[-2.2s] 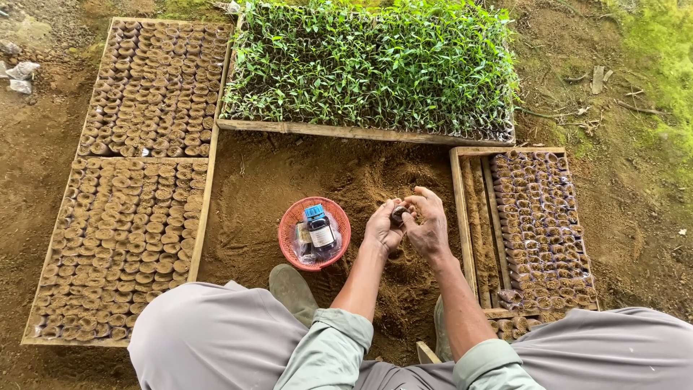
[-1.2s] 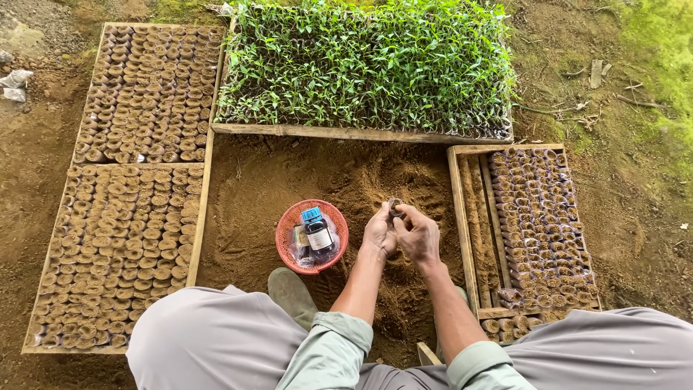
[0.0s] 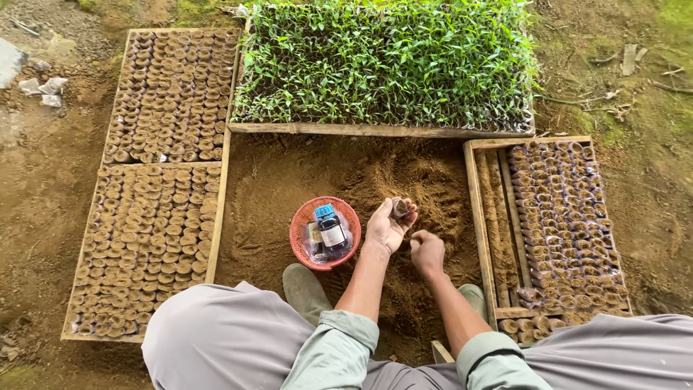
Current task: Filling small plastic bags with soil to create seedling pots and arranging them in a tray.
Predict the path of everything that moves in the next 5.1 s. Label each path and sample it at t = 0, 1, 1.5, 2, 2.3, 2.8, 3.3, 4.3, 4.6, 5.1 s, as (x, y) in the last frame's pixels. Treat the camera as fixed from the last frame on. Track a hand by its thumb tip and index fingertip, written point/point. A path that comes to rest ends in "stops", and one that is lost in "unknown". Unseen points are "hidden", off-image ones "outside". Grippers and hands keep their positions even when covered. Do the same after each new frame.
small plastic seedling bag with soil: (401, 208) (405, 212) (406, 211) (403, 212) (399, 213) (401, 214) (402, 215) (416, 212) (423, 216) (428, 218)
left hand: (384, 197)/(396, 197) (394, 199)/(403, 201) (394, 201)/(403, 203) (388, 199)/(404, 202) (381, 199)/(401, 205) (381, 198)/(398, 205) (384, 200)/(400, 209) (404, 203)/(414, 200) (414, 201)/(423, 198) (420, 207)/(426, 199)
right hand: (410, 242)/(410, 238) (416, 217)/(404, 207) (410, 222)/(408, 216) (408, 218)/(406, 207) (421, 229)/(427, 226) (415, 249)/(416, 244) (413, 216)/(406, 208) (418, 217)/(417, 214) (428, 203)/(430, 198) (430, 206)/(430, 200)

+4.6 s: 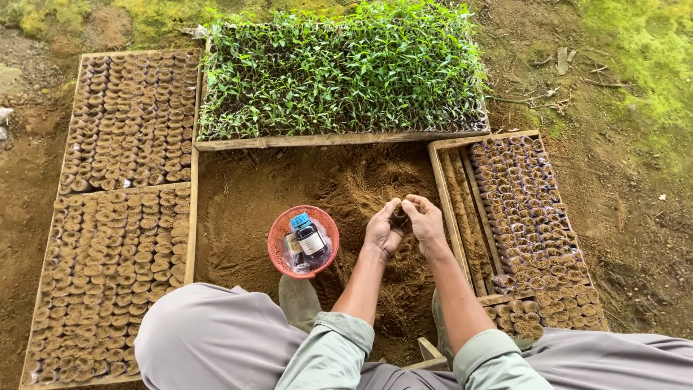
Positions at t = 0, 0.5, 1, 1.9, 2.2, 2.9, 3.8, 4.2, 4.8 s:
small plastic seedling bag with soil: (400, 214) (404, 216) (407, 217) (404, 219) (402, 219) (395, 221) (405, 226) (431, 232) (485, 243)
left hand: (389, 201)/(398, 198) (396, 206)/(401, 198) (402, 208)/(404, 198) (398, 209)/(402, 201) (394, 209)/(399, 200) (390, 209)/(395, 198) (396, 204)/(406, 203) (426, 219)/(429, 224) (479, 236)/(476, 237)
right hand: (402, 201)/(404, 197) (405, 204)/(404, 198) (410, 204)/(409, 198) (408, 203)/(406, 203) (410, 205)/(407, 206) (405, 204)/(401, 208) (415, 221)/(410, 218) (446, 226)/(439, 222) (497, 240)/(490, 235)

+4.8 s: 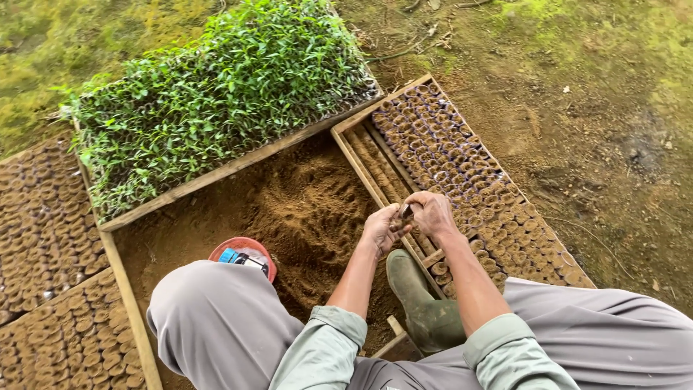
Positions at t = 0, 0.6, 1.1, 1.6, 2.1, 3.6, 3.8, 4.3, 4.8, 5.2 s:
small plastic seedling bag with soil: (406, 212) (426, 212) (431, 213) (432, 213) (433, 215) (434, 229) stops
left hand: (399, 208)/(398, 209) (425, 225)/(420, 211) (432, 223)/(429, 204) (431, 225)/(433, 204) (429, 227)/(431, 196) (322, 235)/(330, 235) (297, 240)/(304, 245) (252, 261)/(255, 258) (186, 323)/(179, 319) (181, 324)/(177, 323)
right hand: (412, 206)/(405, 205) (437, 208)/(430, 207) (437, 206)/(431, 205) (438, 206)/(433, 204) (436, 204)/(455, 191) (346, 215)/(342, 215) (312, 229)/(318, 232) (272, 234)/(273, 232) (227, 281)/(234, 279) (229, 278)/(235, 281)

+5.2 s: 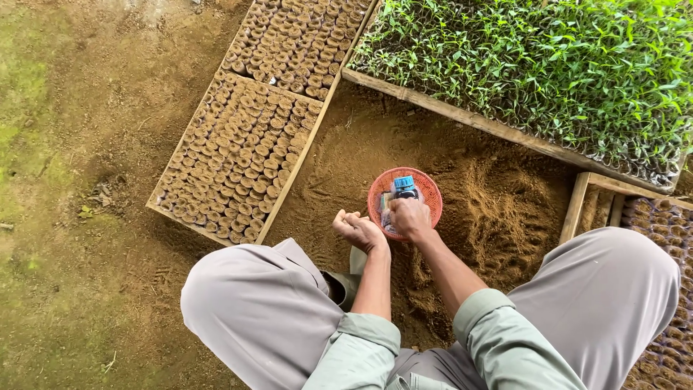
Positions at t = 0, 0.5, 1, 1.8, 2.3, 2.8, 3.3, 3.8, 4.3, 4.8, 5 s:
small clear plastic seedling bag: (392, 217) (429, 199) (471, 224) (494, 240) (492, 243) (491, 240) (484, 240) (482, 237) (479, 242) (479, 248) (480, 249)
left hand: (348, 215)/(343, 210) (405, 200)/(399, 191) (466, 219)/(466, 222) (483, 231)/(483, 238) (482, 231)/(482, 238) (483, 237)/(477, 240) (474, 236)/(469, 240) (467, 229)/(469, 237) (471, 230)/(468, 236) (480, 235)/(476, 238) (480, 234)/(478, 238)
right hand: (393, 213)/(392, 218) (436, 199)/(436, 202) (484, 221)/(483, 226) (499, 243)/(498, 246) (504, 244)/(499, 247) (507, 245)/(500, 245) (486, 246)/(495, 235) (489, 243)/(489, 246) (489, 249)/(488, 250) (480, 246)/(490, 236) (478, 251)/(489, 234)

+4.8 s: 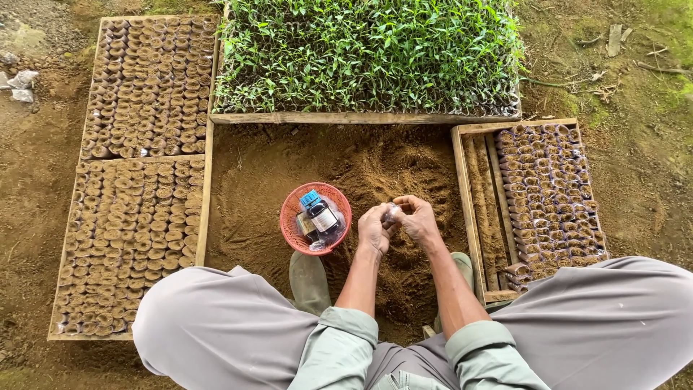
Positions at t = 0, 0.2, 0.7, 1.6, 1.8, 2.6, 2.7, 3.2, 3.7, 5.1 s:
right hand: (391, 212)/(396, 199) (390, 216)/(394, 199) (387, 214)/(392, 202) (395, 201)/(394, 201) (407, 202)/(405, 203) (408, 218)/(409, 214) (411, 208)/(412, 203) (399, 206)/(397, 201) (407, 213)/(394, 206) (395, 211)/(394, 208)

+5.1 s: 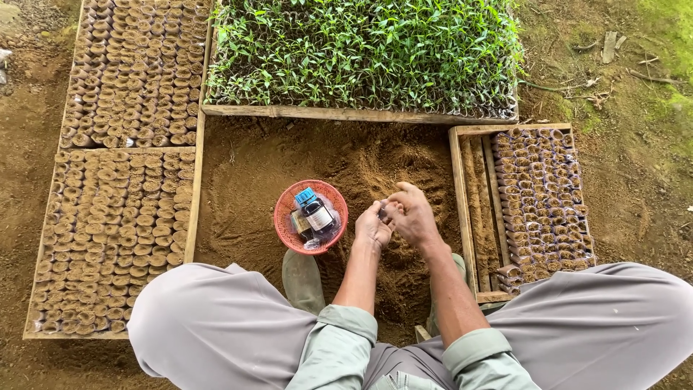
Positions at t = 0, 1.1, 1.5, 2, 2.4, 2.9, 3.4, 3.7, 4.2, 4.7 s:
left hand: (377, 201)/(380, 202) (370, 195)/(378, 193) (373, 194)/(381, 192) (377, 193)/(383, 192) (379, 195)/(386, 194) (380, 196)/(388, 194) (377, 194)/(385, 193) (378, 194)/(387, 192) stops
right hand: (389, 208)/(389, 204) (414, 202)/(412, 204) (403, 195)/(400, 194) (393, 202)/(392, 199) (402, 201)/(397, 199) (407, 208)/(396, 199) (393, 211)/(396, 205) (393, 209)/(394, 205) (392, 208)/(390, 206) (393, 212)/(387, 204)

